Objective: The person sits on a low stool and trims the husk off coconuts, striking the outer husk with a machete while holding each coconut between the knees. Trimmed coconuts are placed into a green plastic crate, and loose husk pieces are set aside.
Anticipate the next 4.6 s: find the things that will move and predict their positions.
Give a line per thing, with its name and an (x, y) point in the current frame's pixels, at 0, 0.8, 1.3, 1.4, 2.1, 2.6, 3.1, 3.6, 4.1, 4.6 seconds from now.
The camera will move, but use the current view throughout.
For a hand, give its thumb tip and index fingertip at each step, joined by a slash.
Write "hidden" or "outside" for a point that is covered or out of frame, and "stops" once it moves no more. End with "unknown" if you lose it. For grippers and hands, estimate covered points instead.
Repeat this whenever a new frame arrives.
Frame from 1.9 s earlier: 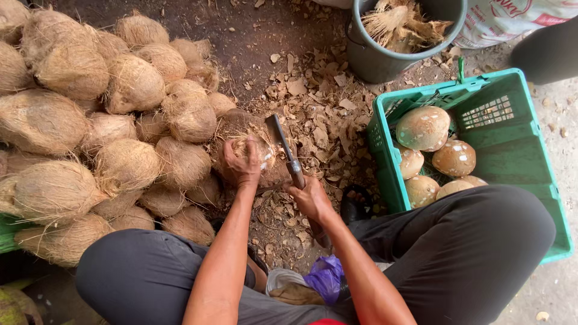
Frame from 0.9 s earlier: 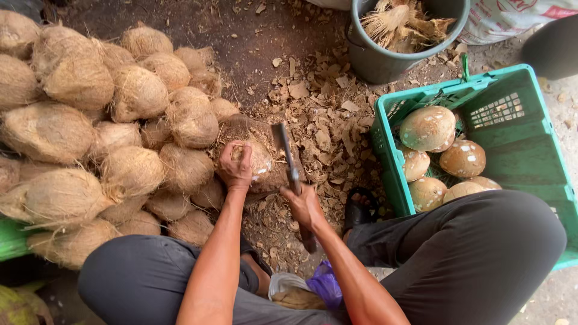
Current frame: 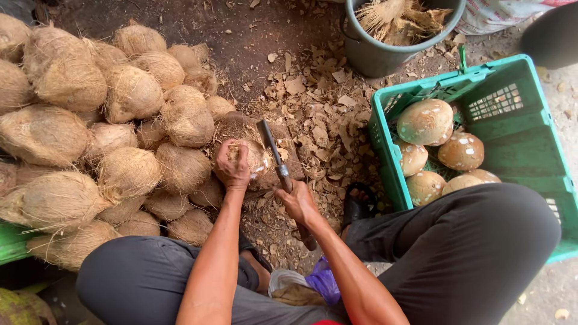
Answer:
machete with a wooden handle: (283, 172) (282, 174) (283, 175) (287, 167) (282, 176) (304, 152) (290, 170) (279, 174) (278, 168) (278, 175)
partly shelled coconut: (246, 159) (245, 160) (246, 161) (247, 160) (227, 160) (246, 156) stops
left hand: (242, 141)/(239, 141) (243, 143)/(238, 144) (242, 144)/(238, 143) (243, 142)/(236, 143) (226, 146)/(209, 150) (238, 129)/(239, 143) (236, 137)/(240, 145) (235, 135)/(241, 139) (237, 138)/(242, 143) (236, 138)/(241, 144)
right hand: (279, 187)/(283, 196) (274, 193)/(278, 199) (278, 193)/(280, 198) (281, 184)/(282, 189) (281, 196)/(286, 199) (292, 169)/(299, 180) (276, 177)/(282, 191) (275, 187)/(276, 195) (274, 184)/(282, 197) (268, 184)/(279, 198)

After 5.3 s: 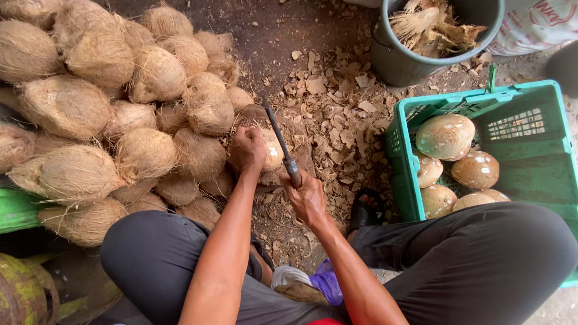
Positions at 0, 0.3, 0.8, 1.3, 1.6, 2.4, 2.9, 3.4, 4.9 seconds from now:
machete with a wooden handle: (291, 166) (300, 167) (294, 171) (297, 174) (304, 160) (287, 176) (339, 151) (300, 166) (309, 164)
partly shelled coconut: (262, 150) (261, 152) (261, 152) (261, 153) (260, 151) (250, 152) (259, 150) (268, 144) (262, 148)
left hand: (251, 130)/(255, 136) (252, 129)/(257, 133) (254, 130)/(257, 135) (258, 127)/(261, 134) (253, 128)/(257, 135) (250, 131)/(241, 136) (265, 138)/(251, 122) (248, 121)/(257, 134) (259, 125)/(247, 120)
right hand: (286, 175)/(294, 190) (291, 181)/(296, 192) (287, 184)/(290, 193) (287, 186)/(299, 197) (292, 174)/(296, 186) (280, 197)/(291, 203) (321, 161)/(328, 173) (294, 181)/(301, 188) (301, 176)/(305, 178)

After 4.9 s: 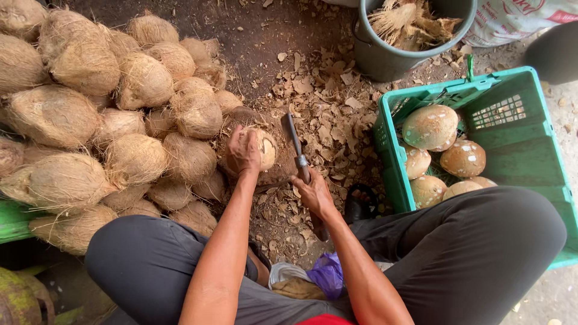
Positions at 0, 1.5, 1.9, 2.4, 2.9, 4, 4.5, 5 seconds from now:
machete with a wooden handle: (301, 162) (307, 158) (297, 164) (294, 169) (295, 161) (293, 172) (289, 175) (294, 171)
left hand: (249, 127)/(238, 123) (251, 127)/(253, 134) (251, 128)/(254, 133) (253, 131)/(257, 134) (246, 130)/(240, 141) (256, 138)/(246, 141) (247, 136)/(239, 141) (249, 136)/(242, 142)
right hand: (293, 176)/(299, 177) (290, 167)/(297, 183) (285, 171)/(291, 184) (288, 180)/(296, 188) (287, 177)/(294, 188) (289, 189)/(292, 197) (287, 186)/(290, 193) (289, 182)/(290, 193)

